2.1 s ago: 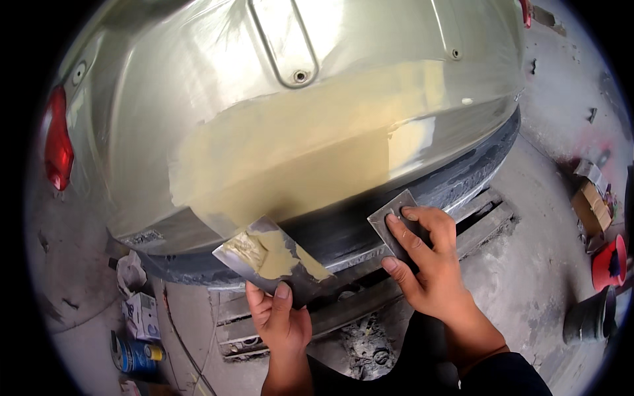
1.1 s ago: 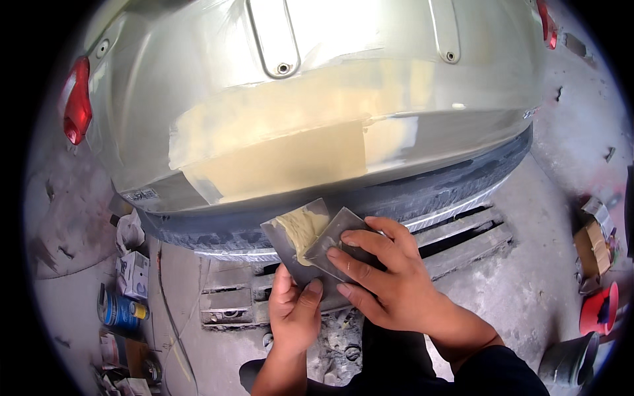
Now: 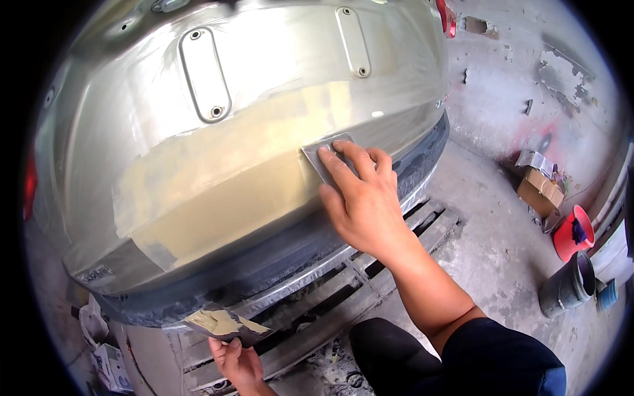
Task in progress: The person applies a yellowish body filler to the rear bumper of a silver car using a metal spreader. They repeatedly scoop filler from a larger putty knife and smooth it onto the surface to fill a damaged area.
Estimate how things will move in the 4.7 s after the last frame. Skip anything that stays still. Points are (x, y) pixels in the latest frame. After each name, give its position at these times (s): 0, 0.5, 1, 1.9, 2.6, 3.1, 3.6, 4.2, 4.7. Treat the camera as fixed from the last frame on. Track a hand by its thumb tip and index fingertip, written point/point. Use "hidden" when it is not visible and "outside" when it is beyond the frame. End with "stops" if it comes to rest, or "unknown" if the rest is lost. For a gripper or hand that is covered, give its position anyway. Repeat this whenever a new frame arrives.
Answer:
large metal putty blade with yellow filler: (228, 326) (235, 327) (237, 326) (236, 328) (276, 326) (234, 341) (230, 335) (226, 332) (227, 330)
small metal spreader: (334, 162) (328, 162) (321, 159) (328, 199) (314, 305) (339, 175) (319, 161) (305, 170) (315, 172)
left hand: (237, 344)/(215, 319) (244, 344)/(222, 320) (246, 344)/(225, 321) (245, 347)/(225, 322) (279, 345)/(255, 318) (242, 360)/(218, 336) (237, 354)/(213, 330) (230, 350)/(208, 328) (234, 349)/(212, 326)
right hand: (331, 190)/(327, 153) (327, 193)/(320, 156) (318, 189)/(313, 154) (324, 224)/(316, 194) (340, 343)/(314, 319) (333, 209)/(331, 167) (312, 185)/(315, 149) (301, 196)/(306, 157) (308, 198)/(313, 159)

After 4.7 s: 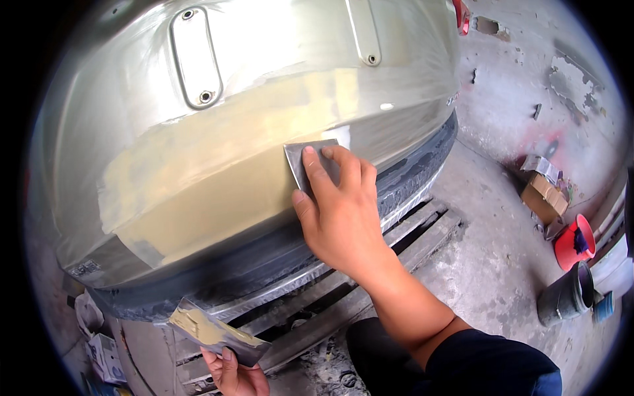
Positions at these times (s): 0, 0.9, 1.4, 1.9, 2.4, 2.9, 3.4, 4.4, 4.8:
large metal putty blade with yellow filler: (217, 332) (223, 334) (228, 332) (238, 323) (225, 330) (228, 331) (232, 329) (238, 322) (239, 322)
small metal spreader: (314, 168) (333, 177) (312, 212) (292, 311) (363, 156) (345, 156) (353, 152) (351, 155) (349, 182)
left hand: (224, 352)/(202, 327) (229, 354)/(206, 329) (238, 352)/(214, 328) (257, 348)/(230, 324) (237, 350)/(210, 328) (240, 351)/(216, 329) (244, 350)/(219, 326) (248, 344)/(226, 321) (249, 343)/(227, 319)
right hand: (305, 196)/(312, 154) (321, 208)/(326, 165) (308, 240)/(305, 204) (314, 340)/(288, 320) (354, 187)/(356, 148) (341, 183)/(338, 146) (347, 182)/(344, 145) (343, 184)/(339, 148) (345, 209)/(339, 176)

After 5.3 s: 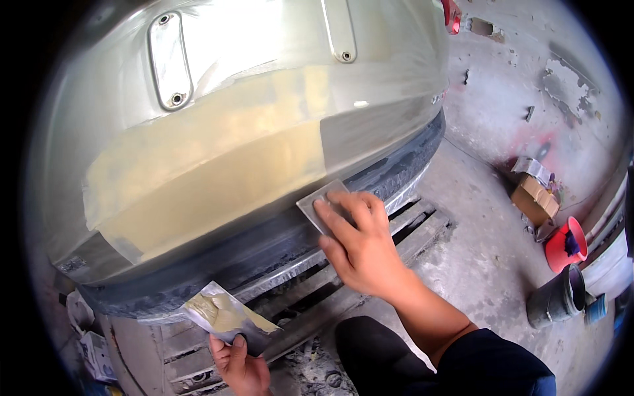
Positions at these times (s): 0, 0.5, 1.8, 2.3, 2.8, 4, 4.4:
small metal spreader: (328, 208) (302, 308) (320, 200) (326, 145) (323, 148) (314, 273) (354, 144)
right hand: (325, 244)/(317, 209) (322, 335)/(300, 321) (318, 229)/(312, 194) (312, 170)/(321, 133) (311, 175)/(319, 134) (327, 298)/(312, 278) (347, 171)/(350, 136)

